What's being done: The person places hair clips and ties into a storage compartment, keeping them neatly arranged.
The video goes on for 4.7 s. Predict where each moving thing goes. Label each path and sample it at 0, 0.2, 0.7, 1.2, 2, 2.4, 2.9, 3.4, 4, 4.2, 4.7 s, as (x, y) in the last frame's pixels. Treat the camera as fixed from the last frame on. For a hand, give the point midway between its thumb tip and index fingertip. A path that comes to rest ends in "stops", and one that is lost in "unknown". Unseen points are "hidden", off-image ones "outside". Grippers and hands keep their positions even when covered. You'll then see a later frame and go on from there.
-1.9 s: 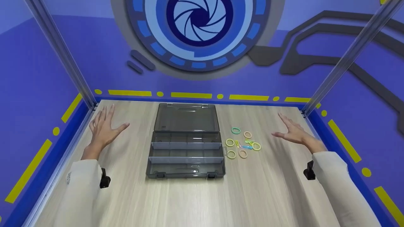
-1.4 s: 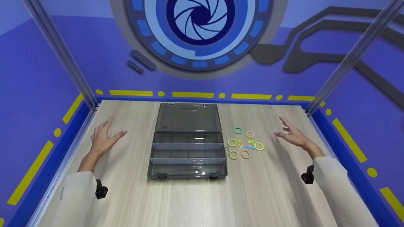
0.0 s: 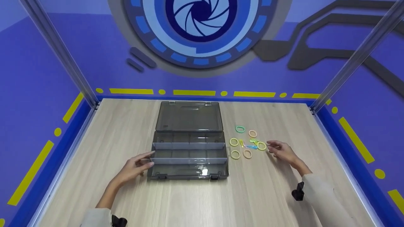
yellow hair tie: (262, 146) (262, 146) (262, 146) (265, 149) (266, 146) (257, 145) (246, 144) (228, 142) (203, 142) (197, 144) (182, 148)
right hand: (269, 147) (268, 147) (265, 147) (268, 149) (271, 145) (262, 143) (250, 142) (233, 142) (210, 142) (203, 144) (188, 149)

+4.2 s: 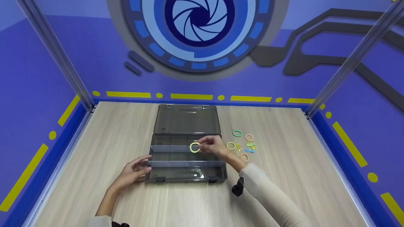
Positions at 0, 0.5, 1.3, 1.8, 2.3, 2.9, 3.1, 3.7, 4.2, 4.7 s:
yellow hair tie: (195, 148) (179, 152) (167, 153) (162, 156) (157, 160) stops
right hand: (201, 147) (186, 153) (173, 153) (169, 157) (166, 160) (171, 157) (176, 156) (192, 151) (206, 145) (225, 143)

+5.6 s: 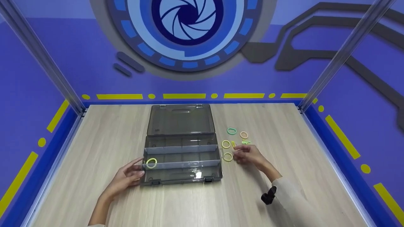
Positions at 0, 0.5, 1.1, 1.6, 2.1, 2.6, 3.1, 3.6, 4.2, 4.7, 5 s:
peach hair tie: (239, 155) (239, 155) (239, 155) (239, 157) (241, 156) (240, 152) (228, 147) (210, 146) (187, 152) (177, 157) (173, 160)
right hand: (238, 153) (238, 154) (245, 157) (242, 157) (244, 156) (244, 152) (233, 148) (215, 147) (191, 153) (182, 157) (179, 159)

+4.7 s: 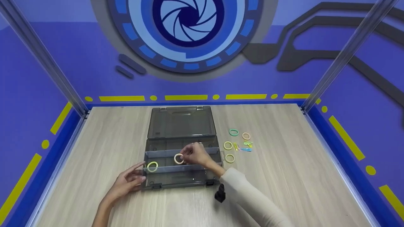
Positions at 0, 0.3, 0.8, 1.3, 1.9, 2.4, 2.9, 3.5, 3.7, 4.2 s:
peach hair tie: (179, 159) (175, 161) (170, 163) (165, 164) stops
right hand: (184, 159) (180, 160) (176, 163) (171, 164) (169, 164) (171, 162) (185, 156) (208, 148) (217, 147) (234, 149)

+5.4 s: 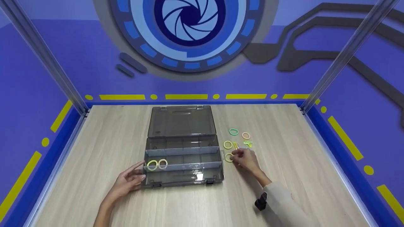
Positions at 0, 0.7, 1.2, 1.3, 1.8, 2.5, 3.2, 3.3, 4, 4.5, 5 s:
yellow hair tie: (229, 158) (233, 159) (234, 156) (235, 155) (231, 152) (216, 154) (206, 154) (204, 153) (190, 155) (182, 158) (175, 162)
right hand: (234, 159) (235, 158) (239, 156) (238, 154) (236, 151) (221, 154) (213, 155) (211, 154) (195, 155) (188, 158) (181, 161)

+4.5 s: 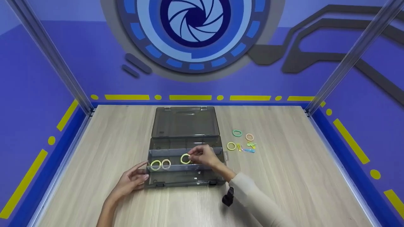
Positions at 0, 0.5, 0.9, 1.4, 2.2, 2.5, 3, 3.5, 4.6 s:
yellow hair tie: (186, 159) (178, 163) stops
right hand: (191, 159) (184, 161) (183, 162) (183, 163) (202, 148) (218, 143) (237, 145) (237, 148) (239, 151)

